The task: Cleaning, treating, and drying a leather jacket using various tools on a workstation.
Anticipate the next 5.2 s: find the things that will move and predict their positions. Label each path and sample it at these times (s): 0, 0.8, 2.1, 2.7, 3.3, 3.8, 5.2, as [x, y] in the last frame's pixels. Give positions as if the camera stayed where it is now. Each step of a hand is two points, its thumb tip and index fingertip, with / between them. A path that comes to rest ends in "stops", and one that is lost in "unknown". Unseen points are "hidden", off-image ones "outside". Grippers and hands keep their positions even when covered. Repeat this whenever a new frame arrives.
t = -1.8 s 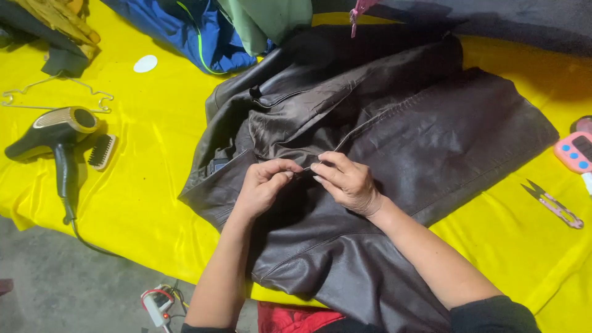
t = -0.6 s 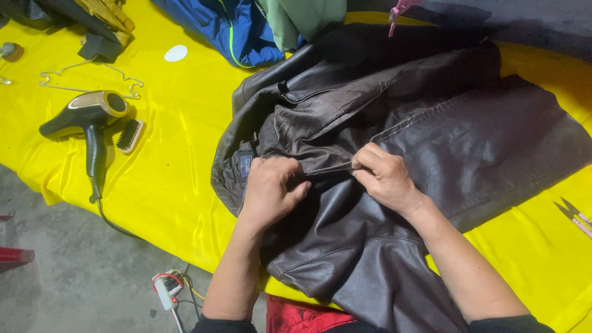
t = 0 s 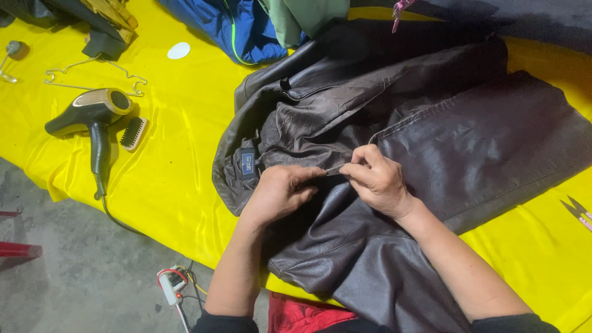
pink-handled thread snips: [583, 216] [583, 216] [583, 216] [583, 216] [583, 216] [583, 216] [375, 177]
left hand: [316, 190]/[326, 172] [309, 193]/[310, 179] [335, 198]/[338, 177] [338, 197]/[336, 181] [325, 183]/[323, 172] [308, 170]/[306, 162] [322, 183]/[323, 172]
right hand: [350, 171]/[344, 172] [348, 173]/[347, 175] [341, 180]/[344, 179] [342, 178]/[344, 177] [357, 189]/[365, 182] [373, 173]/[376, 172] [380, 189]/[366, 166]

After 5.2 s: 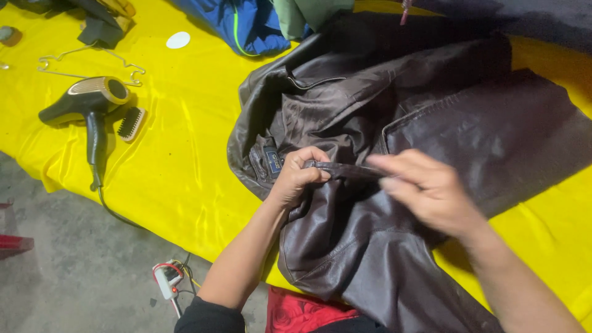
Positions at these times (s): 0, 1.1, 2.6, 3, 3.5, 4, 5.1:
pink-handled thread snips: [381, 172] [344, 165] [358, 166] [361, 159] [356, 162] [346, 166] [363, 160]
left hand: [325, 178]/[326, 167] [328, 172]/[327, 160] [334, 184]/[341, 163] [336, 182]/[337, 166] [330, 175]/[330, 160] stops
right hand: [386, 184]/[372, 161] [340, 170]/[335, 156] [346, 172]/[347, 169] [344, 169]/[346, 165] [339, 176]/[339, 142] [338, 172]/[334, 154] [341, 170]/[344, 154]

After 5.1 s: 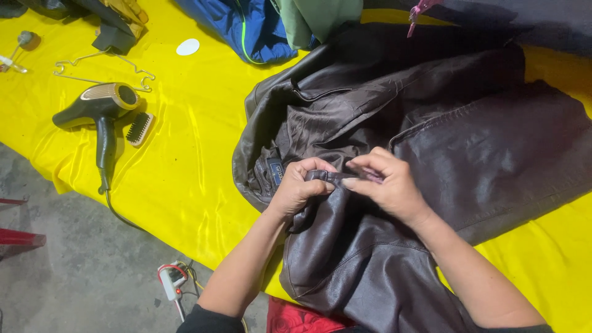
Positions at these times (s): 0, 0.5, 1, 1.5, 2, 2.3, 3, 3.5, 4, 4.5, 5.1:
pink-handled thread snips: [368, 174] [355, 183] [362, 179] [366, 177] [353, 190] [376, 166] [368, 175] [361, 186] [367, 180] [365, 178] [357, 180]
left hand: [334, 187]/[334, 171] [335, 191]/[336, 173] [323, 181]/[324, 162] [329, 182]/[330, 172] [345, 190]/[344, 179] [345, 194]/[343, 185] [336, 181]/[338, 166] [338, 196]/[330, 163] [340, 191]/[344, 182] [337, 189]/[340, 181] [333, 178]/[334, 169]
right hand: [345, 183]/[349, 167] [340, 185]/[341, 182] [351, 179]/[350, 176] [351, 183]/[351, 181] [354, 183]/[351, 190] [355, 169]/[356, 180] [352, 183]/[351, 176] [362, 182]/[357, 185] [357, 189]/[356, 182] [353, 188]/[359, 185] [349, 188]/[344, 169]

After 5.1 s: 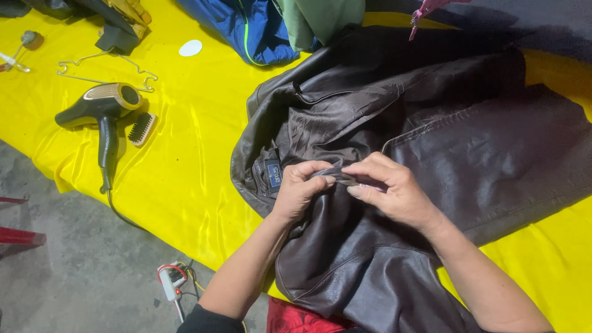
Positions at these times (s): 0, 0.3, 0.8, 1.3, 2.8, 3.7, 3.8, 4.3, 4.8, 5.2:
pink-handled thread snips: [357, 181] [356, 180] [359, 181] [399, 154] [374, 172] [377, 175] [378, 175] [365, 184] [386, 169] [379, 172]
left hand: [334, 180]/[335, 170] [337, 183]/[338, 172] [338, 186]/[339, 173] [339, 188]/[341, 175] [332, 176]/[336, 170] [346, 196]/[344, 180] [345, 196]/[343, 182] [343, 187]/[342, 177] stops
right hand: [350, 190]/[344, 171] [347, 186]/[346, 168] [349, 183]/[346, 171] [381, 152]/[379, 152] [358, 174]/[359, 172] [359, 177]/[361, 178] [359, 176]/[362, 177] [355, 181]/[354, 181] [376, 168]/[373, 167] [365, 171]/[361, 167]

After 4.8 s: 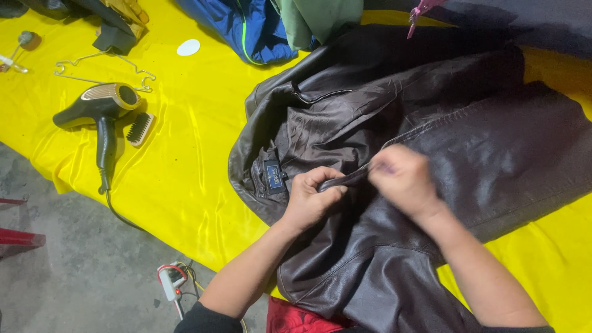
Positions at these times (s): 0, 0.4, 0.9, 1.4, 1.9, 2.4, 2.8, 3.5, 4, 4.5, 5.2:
pink-handled thread snips: [385, 167] [378, 171] [360, 189] [377, 170] [363, 176] [382, 166] [381, 171] [383, 165] [360, 175] [360, 174] [371, 170]
left hand: [342, 190]/[344, 179] [342, 186]/[344, 174] [344, 190]/[349, 176] [338, 183]/[343, 168] [335, 182]/[339, 170] [331, 179]/[337, 168] [347, 191]/[340, 178] [348, 186]/[346, 174] [341, 178]/[338, 169] [341, 179]/[338, 169] [349, 189]/[347, 176]
right hand: [375, 167]/[372, 166] [364, 170]/[360, 166] [357, 185]/[359, 192] [361, 170]/[358, 160] [360, 174]/[358, 170] [364, 174]/[367, 172] [368, 180]/[368, 177] [367, 178]/[367, 171] [355, 184]/[348, 167] [352, 179]/[348, 166] [354, 169]/[354, 169]

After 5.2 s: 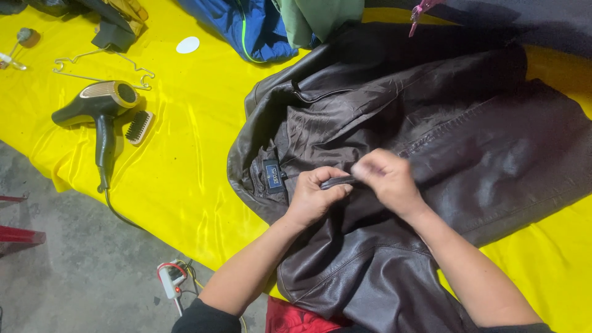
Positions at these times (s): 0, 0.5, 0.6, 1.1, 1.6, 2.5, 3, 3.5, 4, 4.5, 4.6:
pink-handled thread snips: [372, 170] [396, 154] [383, 167] [379, 169] [383, 164] [379, 170] [364, 174] [363, 174] [370, 171] [383, 160] [410, 145]
left hand: [349, 188]/[347, 175] [343, 183]/[341, 172] [343, 183]/[340, 172] [342, 181]/[340, 171] [338, 179]/[338, 167] [352, 188]/[351, 174] [342, 179]/[339, 167] [344, 181]/[339, 169] [348, 186]/[345, 172] stops
right hand: [355, 169]/[355, 169] [377, 159]/[377, 150] [363, 175]/[360, 164] [367, 181]/[372, 173] [369, 177]/[371, 173] [366, 177]/[366, 173] [354, 181]/[351, 164] [353, 177]/[349, 165] [348, 182]/[354, 158] [365, 164]/[366, 155] [392, 149]/[393, 140]

